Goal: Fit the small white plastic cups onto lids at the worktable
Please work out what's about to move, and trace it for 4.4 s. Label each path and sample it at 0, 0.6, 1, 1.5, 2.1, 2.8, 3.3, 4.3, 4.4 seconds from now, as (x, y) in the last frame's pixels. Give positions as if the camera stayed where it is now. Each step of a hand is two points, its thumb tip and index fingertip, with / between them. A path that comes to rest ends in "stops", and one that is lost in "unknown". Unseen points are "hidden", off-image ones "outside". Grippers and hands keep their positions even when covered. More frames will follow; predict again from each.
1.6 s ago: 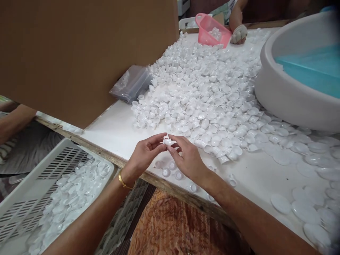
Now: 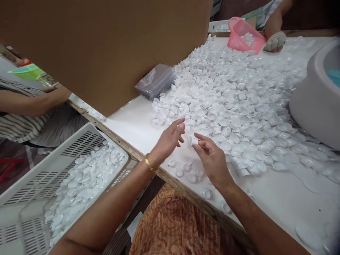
white plastic cup with lid: (190, 141) (164, 140) (150, 139) stops
round white plastic lid: hidden hidden (311, 228) (215, 166) (182, 154) (184, 155) (185, 156) hidden hidden
right hand: (194, 145)/(194, 151) (323, 203)/(314, 202) (309, 232)/(307, 221) (217, 168)/(215, 164) (183, 155)/(183, 152) (186, 159)/(184, 151) (187, 160)/(186, 151) (191, 162)/(187, 157) (199, 161)/(195, 156)

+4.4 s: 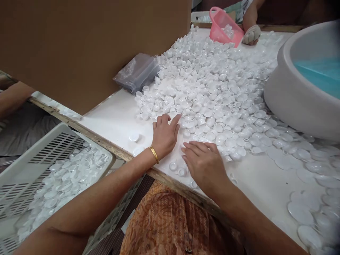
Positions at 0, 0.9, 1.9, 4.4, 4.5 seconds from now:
round white plastic lid: hidden hidden hidden (306, 207) (312, 203)
left hand: (179, 125)/(181, 115) (193, 127)/(198, 114) (162, 160)/(164, 150) (173, 140)/(173, 135) (176, 145)/(178, 139)
right hand: (184, 154)/(181, 149) (210, 144)/(202, 140) (179, 155)/(173, 147) (309, 212)/(304, 204) (313, 203)/(311, 205)

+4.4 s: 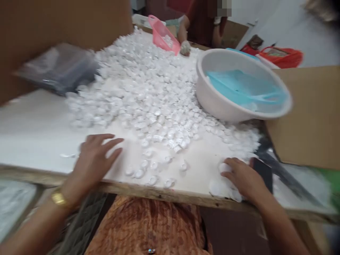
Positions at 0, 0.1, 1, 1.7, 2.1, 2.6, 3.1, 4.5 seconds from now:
round white plastic lid: (225, 169) (227, 165) (127, 152) (127, 153) (125, 153) (123, 153) hidden hidden
left hand: (121, 147)/(123, 141) (127, 151)/(130, 144) (122, 154)/(123, 155) (125, 153)/(123, 154) (124, 152)/(121, 154) (118, 143)/(119, 138) (136, 128)/(136, 115) (110, 122)/(113, 115)
right hand: (226, 171)/(224, 167) (227, 165)/(227, 166) (130, 150)/(128, 148) (131, 151)/(129, 149) (128, 149)/(128, 149) (128, 151)/(126, 148) (148, 147)/(144, 144) (137, 162)/(133, 151)

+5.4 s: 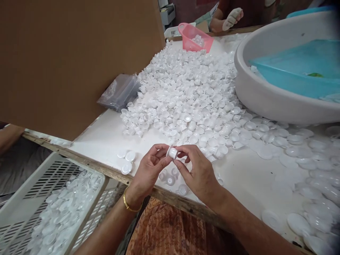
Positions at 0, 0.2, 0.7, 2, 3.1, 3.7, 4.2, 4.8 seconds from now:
small white plastic cup: (172, 152) (174, 151) (159, 150) hidden hidden hidden (127, 158) (127, 158)
round white plastic lid: hidden hidden hidden hidden hidden (282, 211) (225, 172) (167, 147)
left hand: (172, 158)/(170, 148) (172, 157)/(173, 148) (155, 151)/(158, 147) (144, 150)/(146, 150) (154, 138)/(154, 134) unknown
right hand: (177, 160)/(175, 151) (178, 158)/(178, 149) (177, 160)/(176, 150) (159, 162)/(150, 155) (156, 164)/(151, 158) (283, 217)/(277, 205) (229, 174)/(229, 171) (169, 149)/(166, 145)

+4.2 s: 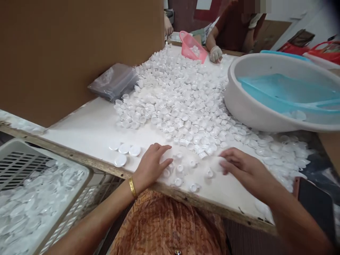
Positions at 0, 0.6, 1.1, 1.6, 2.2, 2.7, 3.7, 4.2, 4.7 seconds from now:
round white plastic lid: (218, 163) (167, 140) (160, 149) (159, 149) (159, 149) hidden hidden hidden (134, 154)
left hand: (171, 159)/(172, 149) (153, 147)/(156, 142) (151, 147)/(154, 144) (161, 147)/(157, 150) (159, 149)/(157, 148) (165, 127)/(165, 115) (164, 129)/(160, 118) (148, 129)/(148, 119) (159, 164)/(163, 158)
right hand: (222, 164)/(220, 163) (169, 142)/(166, 139) (162, 148)/(160, 146) (161, 148)/(160, 147) (161, 148)/(159, 145) (173, 150)/(169, 145) (211, 150)/(201, 145) (261, 202)/(257, 195) (270, 195)/(266, 194)

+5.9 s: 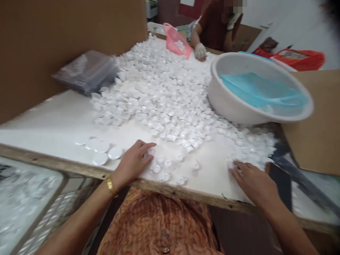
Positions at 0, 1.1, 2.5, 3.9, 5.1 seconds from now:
round white plastic lid: (232, 165) (148, 151) (151, 150) hidden hidden
left hand: (151, 156)/(155, 145) (148, 150)/(147, 149) (150, 133)/(149, 125) unknown
right hand: (232, 168)/(232, 165) (151, 150)/(150, 150) (154, 148)/(152, 148) (237, 163)/(236, 160) (154, 150)/(155, 158)

